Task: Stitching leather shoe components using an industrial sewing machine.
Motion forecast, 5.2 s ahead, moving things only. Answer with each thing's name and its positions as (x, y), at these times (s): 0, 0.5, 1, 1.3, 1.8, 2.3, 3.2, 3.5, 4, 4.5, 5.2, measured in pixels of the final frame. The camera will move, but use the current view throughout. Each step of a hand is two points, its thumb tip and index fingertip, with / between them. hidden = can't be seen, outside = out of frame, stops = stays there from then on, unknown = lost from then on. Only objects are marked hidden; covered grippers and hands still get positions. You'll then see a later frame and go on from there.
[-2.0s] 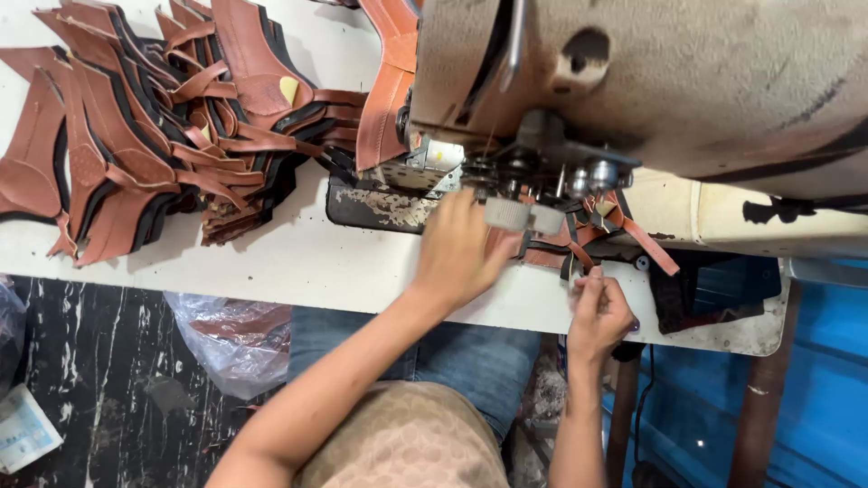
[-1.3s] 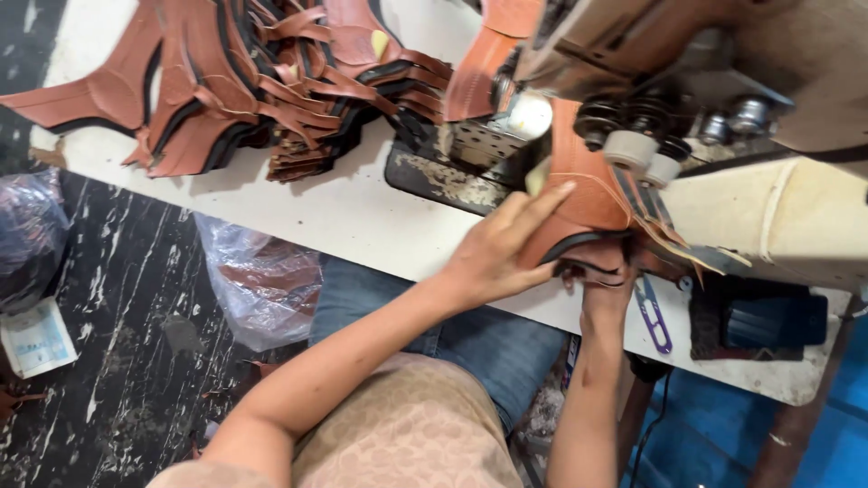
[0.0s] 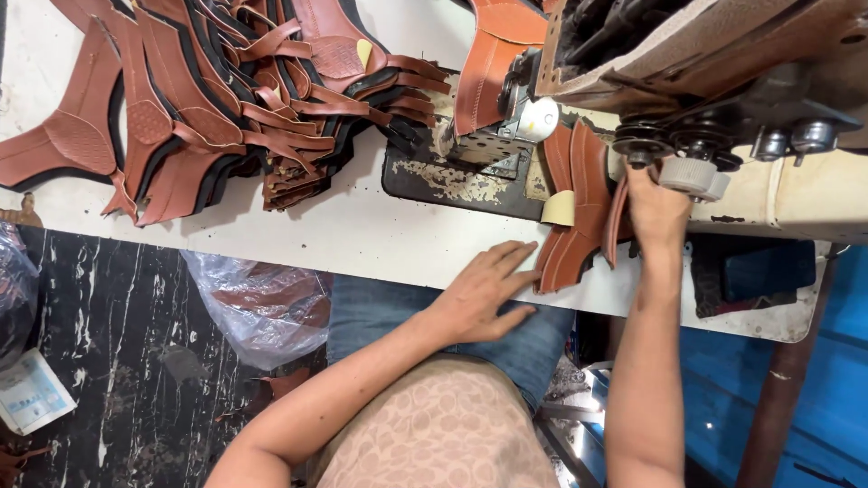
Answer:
brown Y-shaped leather piece: (617, 217) (544, 206) (500, 214) (499, 203) (482, 160) (488, 108) (448, 97) (457, 111) (468, 87) (493, 48) (508, 12)
left hand: (527, 312)/(537, 271) (529, 244)/(517, 171) (486, 161)/(488, 95) (486, 138)/(487, 94) (460, 187)/(468, 160) (469, 91)/(485, 60) (447, 128)/(450, 113) (461, 150)/(461, 131) (481, 134)/(462, 73) (470, 161)/(448, 90) (509, 200)/(495, 125)
right hand: (625, 160)/(633, 158) (535, 221)/(565, 187) (520, 157)/(519, 133) (517, 155)/(515, 131) (517, 148)/(513, 128) (517, 142)/(507, 124) (553, 154)/(550, 133) (506, 145)/(511, 118) (510, 160)/(502, 136) (553, 177)/(549, 183) (521, 208)/(567, 175)

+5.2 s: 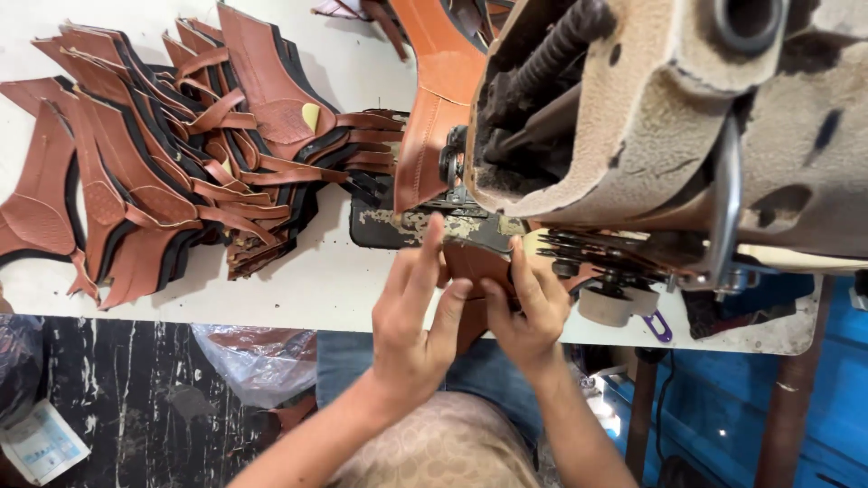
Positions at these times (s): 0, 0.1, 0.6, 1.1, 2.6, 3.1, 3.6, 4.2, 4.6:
brown Y-shaped leather piece: (475, 278) (462, 297) (440, 289) (447, 291) (431, 143) (383, 195) (395, 188) (429, 117) (453, 82)
left hand: (462, 281)/(432, 218) (428, 278)/(377, 229) (432, 256)/(407, 191) (434, 235)/(418, 159) (420, 132)/(421, 112) (400, 226)/(397, 206) (447, 257)/(406, 203) (416, 243)/(390, 177) (410, 200)/(397, 125)
right hand: (485, 271)/(528, 234) (495, 256)/(512, 220) (473, 233)/(483, 199) (469, 223)/(463, 198) (473, 227)/(469, 198) (497, 219)/(493, 202) (475, 223)/(471, 200) (498, 233)/(484, 210) (572, 248)/(590, 223)

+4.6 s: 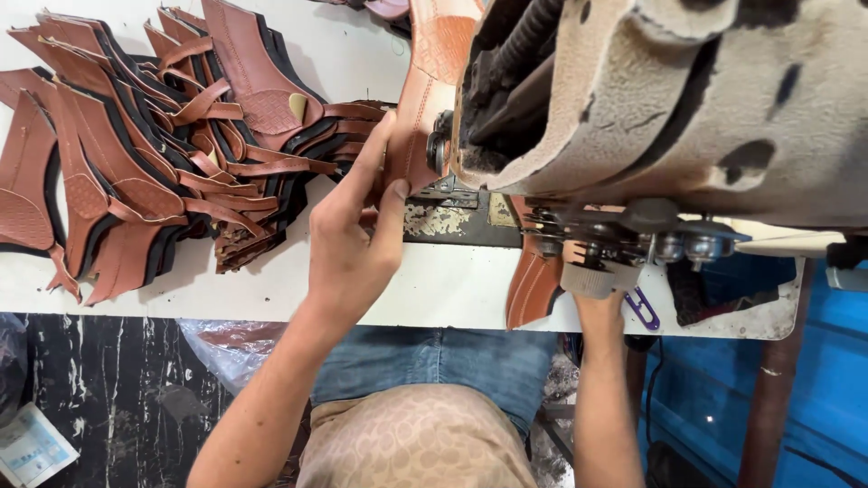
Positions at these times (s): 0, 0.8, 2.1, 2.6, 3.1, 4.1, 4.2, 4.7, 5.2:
brown Y-shaped leather piece: hidden (428, 292) (408, 226) (416, 169) (410, 120) (380, 200) (389, 197) (407, 147) (408, 133)
left hand: (399, 188)/(385, 112) (418, 255)/(372, 191) (389, 245)/(387, 217) (396, 159)/(410, 135) (387, 126)/(395, 103) (425, 252)/(397, 213) (444, 279)/(395, 219) (413, 260)/(377, 201) (394, 205)/(376, 141)
right hand: (561, 239)/(579, 214) (473, 234)/(478, 193) (454, 216)/(449, 191) (454, 207)/(446, 186) (481, 219)/(470, 194) (456, 212)/(452, 193) (455, 213)/(448, 195) (458, 213)/(455, 193) (544, 238)/(573, 218)

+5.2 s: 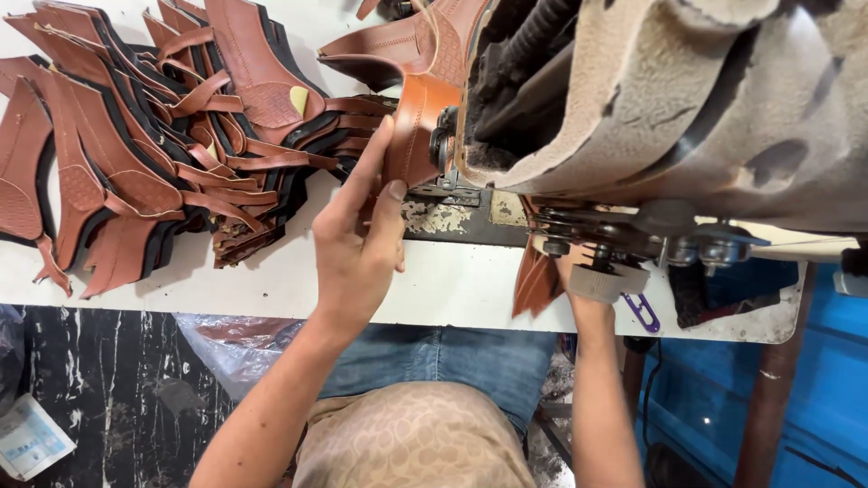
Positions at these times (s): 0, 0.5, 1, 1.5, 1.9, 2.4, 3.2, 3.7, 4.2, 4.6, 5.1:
brown Y-shaped leather piece: (420, 115) (352, 123) stops
brown Y-shaped leather piece: hidden (451, 267) (448, 262) (430, 229) (423, 211) (426, 142) (422, 113) (338, 232) (366, 295) (376, 281) (381, 282)
purple thread snips: (642, 310) (642, 310) (642, 310) (642, 310) (642, 310) (642, 310) (642, 310) (642, 310) (614, 310) (525, 323) (378, 343)
left hand: (403, 193)/(386, 126) (431, 251)/(427, 198) (421, 218)/(420, 171) (401, 268)/(405, 249) (388, 217)/(396, 199) (400, 132)/(415, 109) (401, 113)/(400, 96) (331, 255)/(327, 242) (362, 318)/(356, 302) (369, 318)/(377, 302) (360, 321)/(380, 322)
right hand: (552, 233)/(582, 213) (492, 234)/(503, 189) (463, 207)/(461, 181) (462, 206)/(458, 183) (462, 208)/(458, 184) (460, 214)/(465, 190) unknown

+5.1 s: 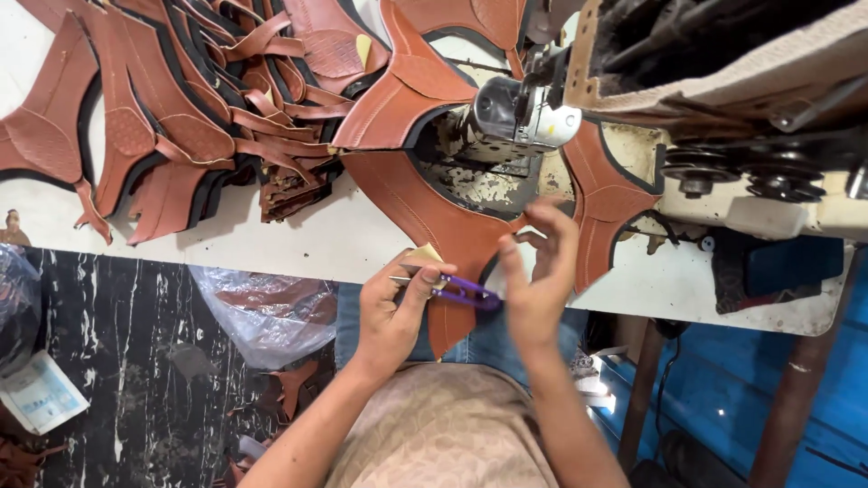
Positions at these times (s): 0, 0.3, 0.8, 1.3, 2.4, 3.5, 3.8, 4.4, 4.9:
brown Y-shaped leather piece: (454, 230) (443, 217) (456, 241) (454, 249) (453, 255) (457, 250) (458, 256) (483, 195) (477, 196)
purple thread snips: (454, 289) (404, 288) (430, 227) (431, 237) (443, 250) (412, 224) (420, 222) (385, 181) (483, 202)
left hand: (432, 268)/(448, 272) (381, 239)/(396, 234) (445, 237)/(429, 189) (450, 244)/(439, 209) (436, 253)/(457, 206) (406, 248)/(446, 203) (414, 248)/(459, 208) (385, 186)/(386, 150) (474, 214)/(495, 157)
right hand: (504, 236)/(530, 214) (478, 216)/(473, 199) (488, 217)/(494, 208) (485, 220)/(489, 217) (505, 213)/(501, 202) (483, 232)/(474, 218) (481, 237)/(472, 219) (608, 148)/(609, 122) (625, 167)/(609, 159)

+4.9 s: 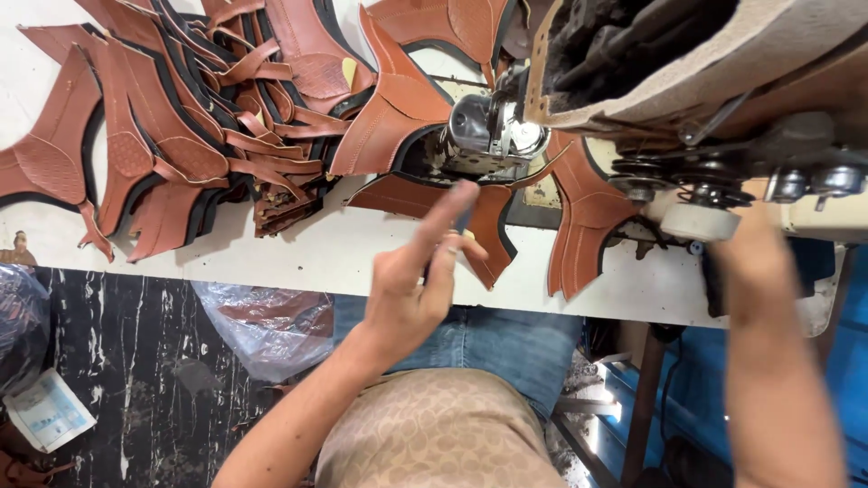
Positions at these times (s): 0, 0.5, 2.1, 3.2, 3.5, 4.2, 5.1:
purple thread snips: (454, 230) (580, 209) (677, 369) (542, 387) (563, 374) (566, 372) (549, 377)
left hand: (451, 239)/(466, 186) (597, 206)/(592, 133) (653, 386)/(713, 373) (553, 401)/(554, 373) (566, 385)/(574, 356) (568, 380)/(579, 356) (556, 383)/(572, 359)
right hand: (604, 184)/(589, 176) (585, 218)/(591, 184) (606, 224)/(604, 241) unknown

